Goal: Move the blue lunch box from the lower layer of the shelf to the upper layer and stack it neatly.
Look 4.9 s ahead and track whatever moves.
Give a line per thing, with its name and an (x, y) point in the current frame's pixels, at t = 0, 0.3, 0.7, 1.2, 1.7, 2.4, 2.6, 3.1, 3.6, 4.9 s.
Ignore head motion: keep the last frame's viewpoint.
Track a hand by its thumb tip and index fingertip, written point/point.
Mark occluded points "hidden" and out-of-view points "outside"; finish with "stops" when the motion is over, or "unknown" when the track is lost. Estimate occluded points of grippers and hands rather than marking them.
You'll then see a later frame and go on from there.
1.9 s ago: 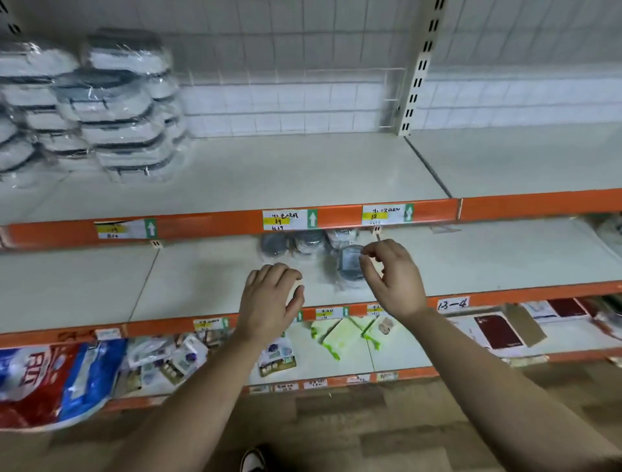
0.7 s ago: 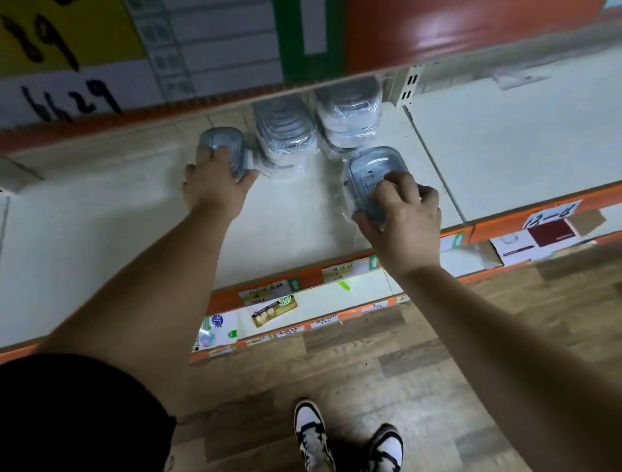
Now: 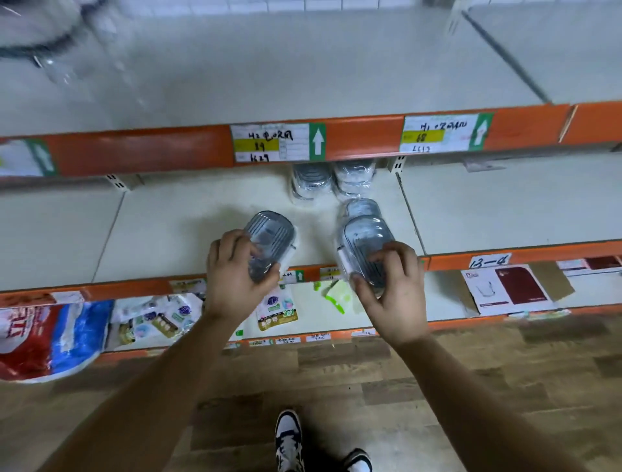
blue-lidded lunch box in plastic wrap: (269, 243) (250, 267) (127, 147) (84, 91) (75, 75) (82, 78) (75, 76) outside outside outside
blue-lidded lunch box in plastic wrap: (367, 248) (379, 257) (360, 131) (227, 49) (149, 9) (156, 3) stops
left hand: (274, 265)/(255, 257) (255, 303)/(228, 285) (108, 201)/(76, 126) (66, 103)/(73, 72) (73, 89)/(66, 55) (75, 91)/(71, 57) (62, 79)/(68, 52) outside outside outside
right hand: (357, 275)/(370, 262) (374, 296)/(389, 273) (363, 177)/(381, 136) (255, 75)/(249, 51) (182, 24)/(168, 7) (192, 30)/(198, 4) (203, 82)/(215, 84) (193, 83)/(209, 89) (192, 82)/(206, 83) (351, 105)/(342, 101)

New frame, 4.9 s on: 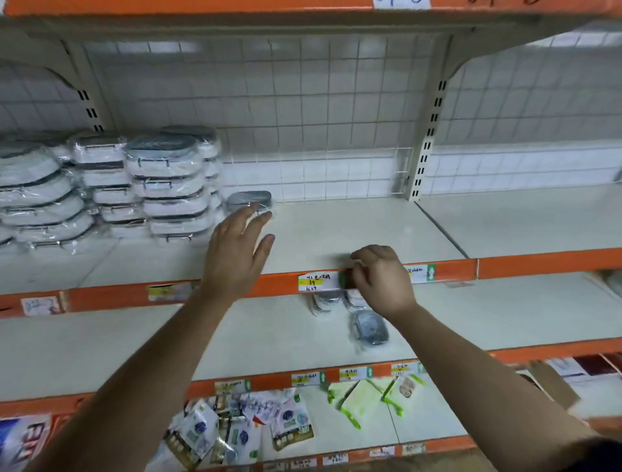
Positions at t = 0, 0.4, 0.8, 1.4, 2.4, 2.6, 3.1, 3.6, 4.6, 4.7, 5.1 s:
blue-lidded lunch box in plastic wrap: (326, 299) (326, 299) (326, 299) (329, 286) (333, 333) (331, 341) (288, 268) (254, 243) (243, 221) stops
blue-lidded lunch box in plastic wrap: (369, 328) (369, 328) (369, 328) (367, 333) (389, 357) (399, 353) (393, 273) (341, 243) (286, 198) (267, 191) (235, 185)
left hand: (269, 235)/(265, 220) (347, 338)/(344, 322) (339, 349)/(331, 335) (337, 301)/(331, 285) (333, 355)/(322, 348) (331, 371)/(319, 362) (291, 301)/(282, 291) (254, 257)/(243, 249) (243, 235)/(239, 230) (239, 234)/(235, 239) (241, 236)/(235, 244)
right hand: (359, 265)/(354, 261) (402, 339)/(398, 336) (380, 362)/(380, 343) (363, 346)/(375, 337) (382, 371)/(397, 366) (398, 375)/(411, 361) (399, 289)/(404, 269) (352, 252)/(349, 238) (290, 210)/(302, 199) (275, 203)/(284, 190) (245, 197)/(249, 184)

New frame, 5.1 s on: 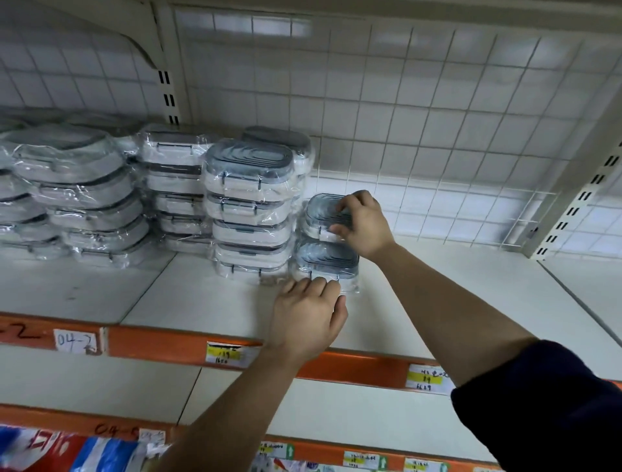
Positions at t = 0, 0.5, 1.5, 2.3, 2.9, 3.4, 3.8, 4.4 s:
blue-lidded lunch box in plastic wrap: (328, 216) (329, 218) (344, 229) stops
blue-lidded lunch box in plastic wrap: (399, 361) (399, 361) (399, 361) (399, 361) (395, 375) (445, 471) outside (415, 364)
blue-lidded lunch box in plastic wrap: (470, 379) (470, 379) (470, 379) (432, 334) (445, 352) (500, 460) outside (503, 334)
left hand: (334, 292)/(324, 300) (332, 292)/(323, 298) outside (398, 384)/(392, 356) (397, 389)/(384, 379) outside outside (398, 382)/(373, 355)
right hand: (333, 230)/(340, 213) (335, 227)/(336, 207) outside (428, 361)/(438, 332) (441, 372)/(454, 360) outside outside (555, 370)/(528, 340)

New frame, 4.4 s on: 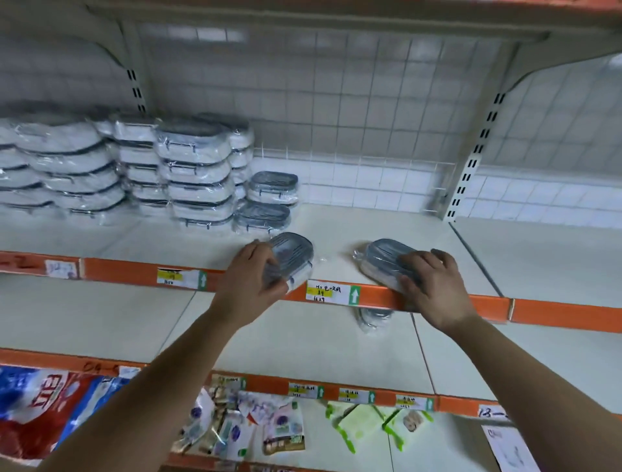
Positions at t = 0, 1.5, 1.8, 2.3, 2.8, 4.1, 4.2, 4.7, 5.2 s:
blue-lidded lunch box in plastic wrap: (288, 261) (285, 171) (281, 169) stops
blue-lidded lunch box in plastic wrap: (389, 265) (347, 241) (349, 241) (344, 241) (278, 209) (261, 207) stops
blue-lidded lunch box in plastic wrap: (374, 315) (374, 315) (374, 315) (374, 315) (374, 315) (374, 315) (374, 315) (374, 315) (374, 303)
left hand: (283, 280)/(272, 267) (275, 174)/(286, 161) (269, 171)/(279, 159) (266, 231)/(261, 234) (241, 250)/(238, 256) (305, 321)/(303, 306) (324, 351)/(324, 335) (340, 377)/(336, 362) (335, 357)/(335, 347)
right hand: (404, 276)/(400, 264) (341, 245)/(357, 239) (341, 245)/(357, 232) (336, 245)/(354, 237) (269, 214)/(291, 200) (385, 297)/(388, 304) (403, 328)/(405, 336) (403, 374)/(406, 361) (366, 316)/(375, 301)

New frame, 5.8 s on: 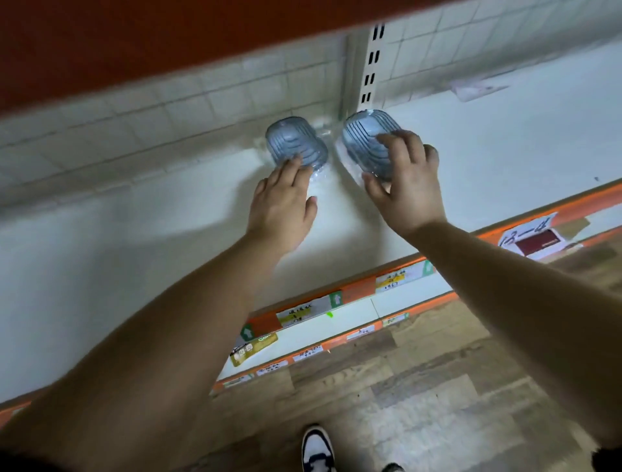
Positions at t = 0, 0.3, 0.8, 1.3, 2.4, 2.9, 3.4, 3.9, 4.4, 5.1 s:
blue-lidded lunch box in plastic wrap: (373, 144) (426, 174) (455, 217) hidden hidden hidden hidden hidden hidden hidden
blue-lidded lunch box in plastic wrap: (296, 145) (298, 145) (303, 210) outside hidden hidden hidden hidden hidden hidden
left hand: (312, 195)/(307, 161) (330, 168)/(309, 137) (324, 241)/(303, 229) outside/(316, 465) unknown
right hand: (368, 174)/(379, 142) (410, 201)/(420, 173) (414, 242)/(424, 211) outside unknown

